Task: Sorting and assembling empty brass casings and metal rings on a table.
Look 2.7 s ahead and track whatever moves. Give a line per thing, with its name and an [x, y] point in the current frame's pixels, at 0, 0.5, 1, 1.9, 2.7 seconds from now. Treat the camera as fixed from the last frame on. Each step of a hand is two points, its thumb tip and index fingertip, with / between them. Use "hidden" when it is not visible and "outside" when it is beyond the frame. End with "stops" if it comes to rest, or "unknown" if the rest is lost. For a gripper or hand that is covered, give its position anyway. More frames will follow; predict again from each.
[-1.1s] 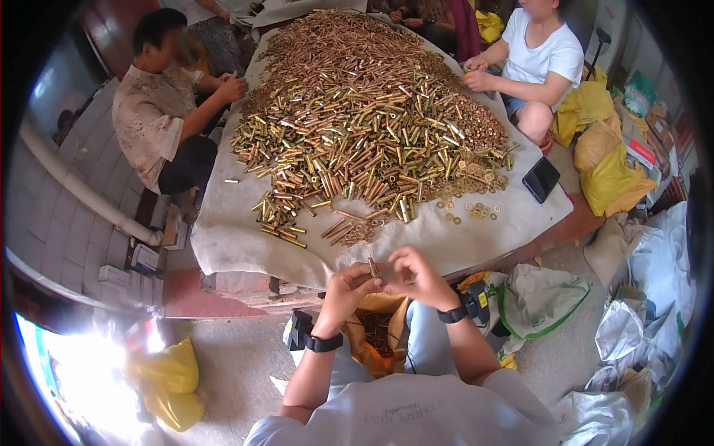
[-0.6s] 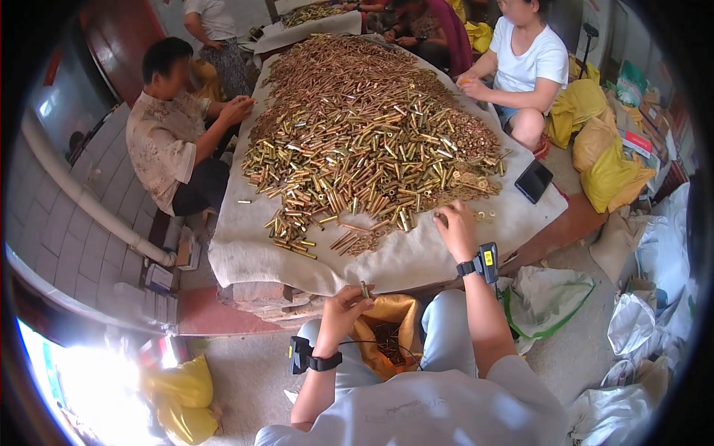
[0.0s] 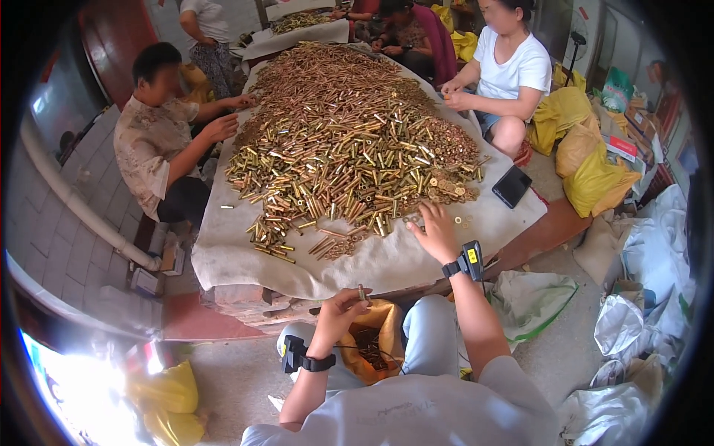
brass casing assembly: [361, 293] [366, 295] [355, 304] [355, 308] [358, 300]
left hand: [365, 304]/[368, 292] [370, 307]/[372, 294] [360, 315]/[362, 302] [359, 320]/[361, 307] [361, 313]/[362, 298]
right hand: [412, 223]/[427, 202] [414, 218]/[416, 204] [411, 213]/[413, 203] [421, 196]/[421, 191] [411, 204]/[410, 199]

